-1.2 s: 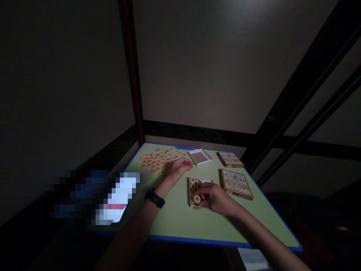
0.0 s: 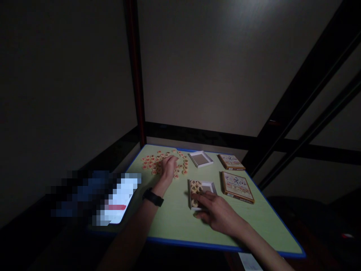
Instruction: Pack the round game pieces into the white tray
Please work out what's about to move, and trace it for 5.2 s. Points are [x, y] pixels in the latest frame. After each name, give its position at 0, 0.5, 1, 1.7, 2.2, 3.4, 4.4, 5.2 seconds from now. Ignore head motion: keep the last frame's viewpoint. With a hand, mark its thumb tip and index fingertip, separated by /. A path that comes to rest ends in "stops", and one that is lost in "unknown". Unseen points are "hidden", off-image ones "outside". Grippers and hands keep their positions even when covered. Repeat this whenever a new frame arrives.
round wooden piece with black character: hidden hidden [187, 165] [208, 201] [202, 200] [203, 196] [202, 203] [202, 204]
left hand: [177, 159]/[172, 165] [173, 155]/[170, 160] [177, 161]/[180, 161] [182, 172]/[183, 172] [183, 172]/[183, 172] [184, 169]/[183, 167] [196, 168]/[193, 175] [191, 168]/[189, 176]
right hand: [199, 215]/[189, 195] [196, 177]/[188, 177] [190, 170]/[187, 170] [214, 204]/[209, 205] [209, 204]/[205, 206] [206, 195]/[206, 197] [205, 206]/[197, 204] [207, 195]/[203, 195]

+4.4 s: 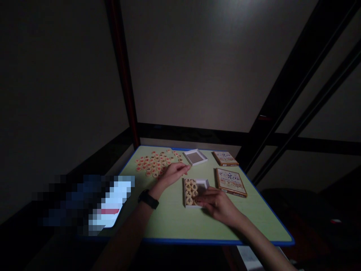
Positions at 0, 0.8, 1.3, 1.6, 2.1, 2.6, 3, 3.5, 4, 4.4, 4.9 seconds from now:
left hand: [190, 167]/[187, 174] [185, 166]/[184, 175] [182, 174]/[184, 173] [184, 174]/[183, 174] [191, 179]/[190, 183] [192, 179]/[192, 182] [194, 180]/[193, 182] [194, 181]/[193, 183] [188, 178]/[187, 179] [183, 176]/[184, 175] [185, 176]/[186, 176]
right hand: [199, 203]/[192, 202] [200, 192]/[197, 193] [191, 164]/[190, 167] [183, 159]/[179, 158] [173, 153]/[171, 154] [170, 152]/[166, 155] [174, 153]/[170, 155] [179, 155]/[174, 158] [176, 157]/[175, 160] [173, 159]/[172, 162] [168, 160]/[166, 162]

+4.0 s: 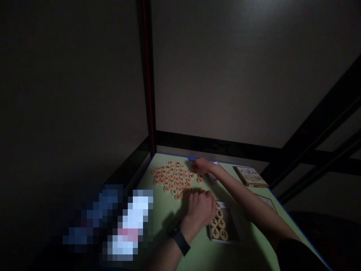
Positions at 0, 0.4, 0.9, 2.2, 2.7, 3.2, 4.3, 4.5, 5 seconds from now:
round wooden piece with red character: hidden hidden [181, 167] [210, 190] [212, 195] [224, 207] [222, 206] stops
left hand: [211, 199]/[209, 199] [205, 196]/[205, 194] [207, 196]/[207, 195] [213, 182]/[209, 188] [216, 184]/[210, 190] [212, 189]/[213, 198] [215, 193]/[213, 201] [215, 193]/[212, 201] [213, 191]/[210, 200]
right hand: [195, 170]/[193, 173] [191, 172]/[190, 175] [186, 173]/[183, 175] [218, 193]/[216, 190] [214, 199]/[210, 195] [230, 210]/[224, 206] [224, 208]/[218, 205] [224, 208]/[217, 205] [224, 211]/[217, 207]

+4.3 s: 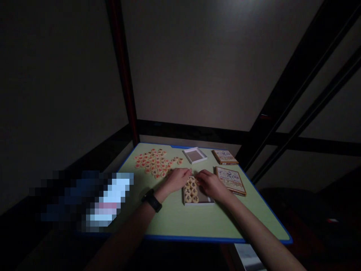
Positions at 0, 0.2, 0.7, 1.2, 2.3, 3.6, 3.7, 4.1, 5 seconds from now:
round wooden piece with red character: hidden hidden hidden hidden hidden [142, 167] [142, 167] [161, 156] [196, 165]
left hand: [191, 170]/[190, 178] [191, 169]/[190, 177] [189, 169]/[187, 177] [187, 167]/[186, 175] [192, 177]/[189, 180] [192, 181]/[196, 175] [192, 181]/[196, 175] [189, 172]/[191, 171] [191, 168]/[189, 162]
right hand: [200, 182]/[194, 180] [199, 182]/[194, 180] [199, 184]/[193, 182] [200, 183]/[195, 179] [166, 155]/[163, 155] [149, 170]/[148, 174] [149, 170]/[147, 174] [164, 158]/[158, 156] [198, 168]/[195, 162]

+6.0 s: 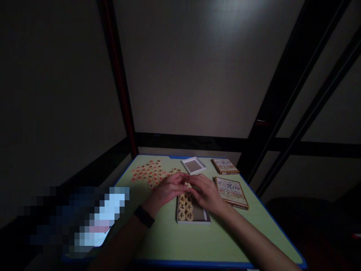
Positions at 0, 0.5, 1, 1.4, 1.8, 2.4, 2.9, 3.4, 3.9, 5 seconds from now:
round wooden piece with red character: [187, 185] [195, 195] stops
left hand: [187, 190]/[188, 177] [193, 187]/[194, 188] [193, 186]/[191, 195] [192, 185]/[191, 194] [192, 185]/[190, 195] [192, 184]/[192, 194] [192, 185]/[192, 194] [190, 184]/[190, 192] [186, 178]/[188, 182] [152, 178]/[154, 179]
right hand: [188, 189]/[184, 183] [205, 196]/[201, 199] [204, 194]/[202, 196] [204, 196]/[203, 197] [203, 196]/[199, 193] [203, 195]/[196, 192] [204, 196]/[196, 192] [202, 194]/[196, 191] [202, 191]/[195, 185] [200, 179]/[197, 178]

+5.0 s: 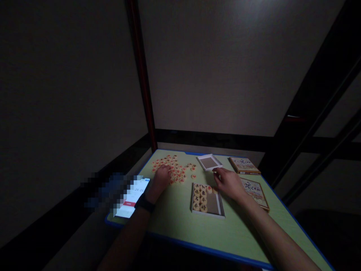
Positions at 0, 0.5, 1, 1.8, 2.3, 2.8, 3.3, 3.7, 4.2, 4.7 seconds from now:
round wooden piece with red character: hidden hidden hidden hidden [186, 170] [201, 170] [198, 169] [198, 171] [202, 174] [201, 176]
left hand: [169, 171]/[171, 172] [178, 166]/[183, 166] [181, 167]/[182, 166] [178, 172]/[185, 174] [181, 173]/[185, 173] [210, 176]/[207, 171] [203, 174]/[198, 168] [204, 177]/[200, 169] [206, 179]/[205, 174] [203, 176]/[203, 176]
right hand: [215, 175]/[212, 174] [215, 176]/[212, 175] [215, 176]/[212, 175] [215, 177]/[212, 177] [214, 177]/[212, 177] [208, 176]/[203, 171] [209, 174]/[207, 169] [208, 175]/[207, 170] [208, 173]/[204, 168] [203, 178]/[201, 174]

